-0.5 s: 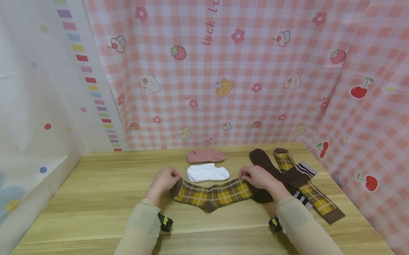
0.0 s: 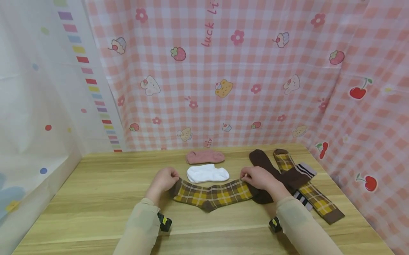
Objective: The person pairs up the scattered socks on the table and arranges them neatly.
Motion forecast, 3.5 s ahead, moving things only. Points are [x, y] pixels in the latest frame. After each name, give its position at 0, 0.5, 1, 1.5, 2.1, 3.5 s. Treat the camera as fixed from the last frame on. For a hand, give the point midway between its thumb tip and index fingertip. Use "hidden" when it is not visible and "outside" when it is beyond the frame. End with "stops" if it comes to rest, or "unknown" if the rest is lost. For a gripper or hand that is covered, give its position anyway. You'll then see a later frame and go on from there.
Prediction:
left hand: [178, 176] [177, 177] [176, 174] [175, 174] [183, 173] [200, 184]
right hand: [239, 177] [246, 176] [253, 177] [259, 178] [267, 171] [300, 178]

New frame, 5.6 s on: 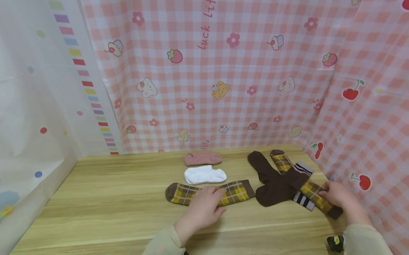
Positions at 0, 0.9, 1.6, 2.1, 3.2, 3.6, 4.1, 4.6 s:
yellow and brown plaid sock: hidden [316, 162] [312, 154] [289, 159] [283, 192] [285, 194] [288, 195] [289, 198]
dark brown sock with striped cuff: [284, 185] [293, 184] [285, 180] stops
left hand: [224, 195] [233, 195] [239, 192] [241, 186] [237, 184] [239, 184] stops

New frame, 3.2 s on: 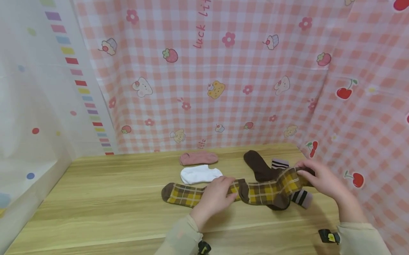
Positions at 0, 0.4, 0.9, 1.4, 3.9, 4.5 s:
yellow and brown plaid sock: [279, 191] [281, 192] [283, 194] stops
left hand: [233, 183] [235, 183] [237, 183] [238, 182] [242, 189] [243, 186]
right hand: [290, 168] [297, 174] [302, 181] [304, 181] [317, 187] [322, 178]

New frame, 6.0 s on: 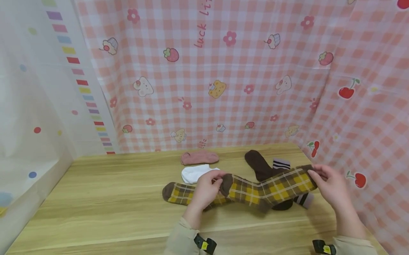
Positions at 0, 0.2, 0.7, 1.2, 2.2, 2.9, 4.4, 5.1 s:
yellow and brown plaid sock: [266, 193] [258, 193] [242, 192] [226, 193] [208, 192] stops
left hand: [222, 175] [217, 173] [202, 170] [189, 169] [172, 168] [170, 170] [167, 181] [166, 181]
right hand: [303, 167] [298, 167] [282, 169] [266, 171] [246, 170] [244, 170] [244, 174] [245, 178]

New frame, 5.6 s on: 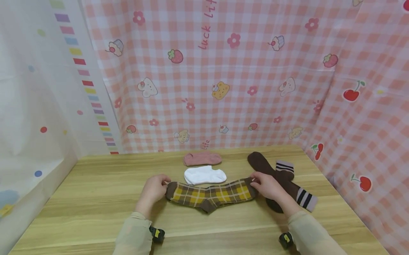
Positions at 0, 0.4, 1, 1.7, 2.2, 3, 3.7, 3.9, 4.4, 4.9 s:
left hand: [168, 182] [168, 178] [189, 185] [204, 205] [204, 207] [205, 211] [216, 202] [220, 201] [228, 198] [235, 196]
right hand: [247, 179] [248, 176] [238, 186] [231, 202] [231, 200] [232, 198] [246, 183] [249, 179] [254, 176] [260, 176]

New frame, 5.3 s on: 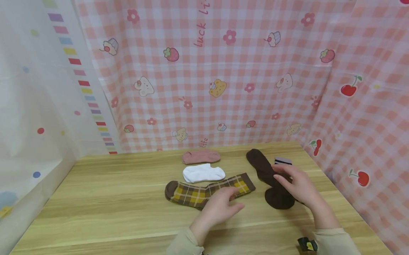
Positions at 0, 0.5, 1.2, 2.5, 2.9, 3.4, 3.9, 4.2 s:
dark brown sock with striped cuff: [279, 188] [279, 188] [279, 188] [279, 188] [279, 188] [275, 180] stops
left hand: [239, 194] [246, 196] [257, 193] [264, 191] [263, 192] [263, 193] [264, 195] [265, 197]
right hand: [268, 170] [278, 166] [283, 162] [277, 156] [278, 158] [278, 159] stops

